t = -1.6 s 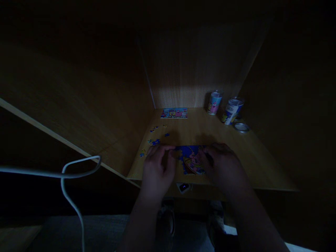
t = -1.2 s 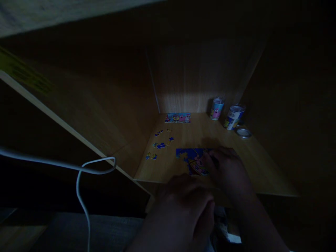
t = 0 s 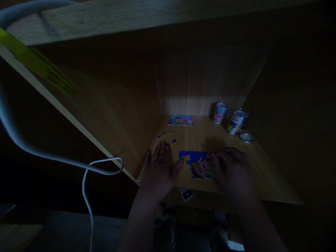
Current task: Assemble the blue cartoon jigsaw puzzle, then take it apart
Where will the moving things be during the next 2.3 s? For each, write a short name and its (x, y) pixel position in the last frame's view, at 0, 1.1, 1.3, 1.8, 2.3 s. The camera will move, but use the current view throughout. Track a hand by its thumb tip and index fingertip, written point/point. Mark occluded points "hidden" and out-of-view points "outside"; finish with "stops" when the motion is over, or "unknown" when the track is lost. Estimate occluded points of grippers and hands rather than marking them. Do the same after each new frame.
left hand: (179, 163)/(171, 146) (180, 144)/(172, 131) (181, 140)/(176, 130) (179, 137)/(176, 128) (181, 152)/(178, 141)
right hand: (213, 157)/(213, 158) (213, 157)/(212, 158) (212, 156)/(211, 158) (199, 167)/(197, 161) (206, 161)/(207, 157)

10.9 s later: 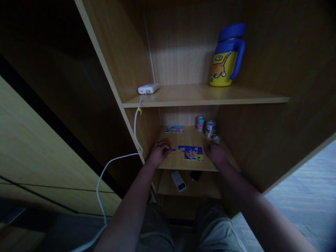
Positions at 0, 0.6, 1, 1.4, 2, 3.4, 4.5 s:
blue jigsaw piece: (169, 150) (168, 149) (168, 149) (168, 149) (169, 149) (182, 146) (182, 147)
left hand: (170, 151)/(170, 150) (166, 149)/(168, 147) (166, 149)/(169, 148) (166, 149)/(169, 147) (168, 150)/(170, 149) (181, 147)/(184, 147) (182, 147)/(184, 145)

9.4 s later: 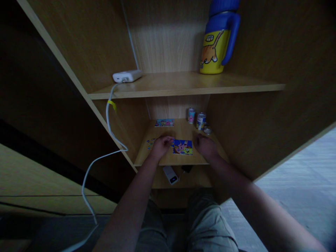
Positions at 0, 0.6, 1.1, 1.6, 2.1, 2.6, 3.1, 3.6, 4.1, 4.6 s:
left hand: (172, 141)/(174, 139) (172, 142)/(176, 142) (172, 143)/(174, 143) (164, 139)/(168, 138) (167, 144)/(171, 146) (165, 142)/(170, 140) (173, 163)/(177, 162) (158, 159)/(157, 155) (154, 143)/(154, 144) (160, 141)/(160, 140)
right hand: (196, 139)/(197, 139) (196, 139)/(198, 140) (196, 139)/(198, 140) (196, 139)/(197, 140) (189, 144)/(187, 145) (192, 140)/(193, 142) stops

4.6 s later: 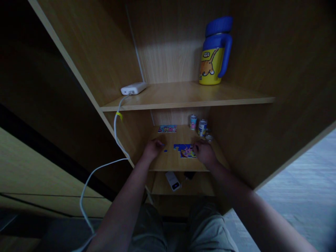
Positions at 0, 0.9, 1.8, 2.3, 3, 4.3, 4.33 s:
small blue jigsaw piece: (162, 145) (176, 146) (176, 147) (175, 147) (176, 147) hidden hidden
left hand: (163, 147)/(163, 146) (174, 145)/(177, 146) (176, 146)/(176, 147) (175, 146)/(176, 146) (174, 151)/(180, 149) stops

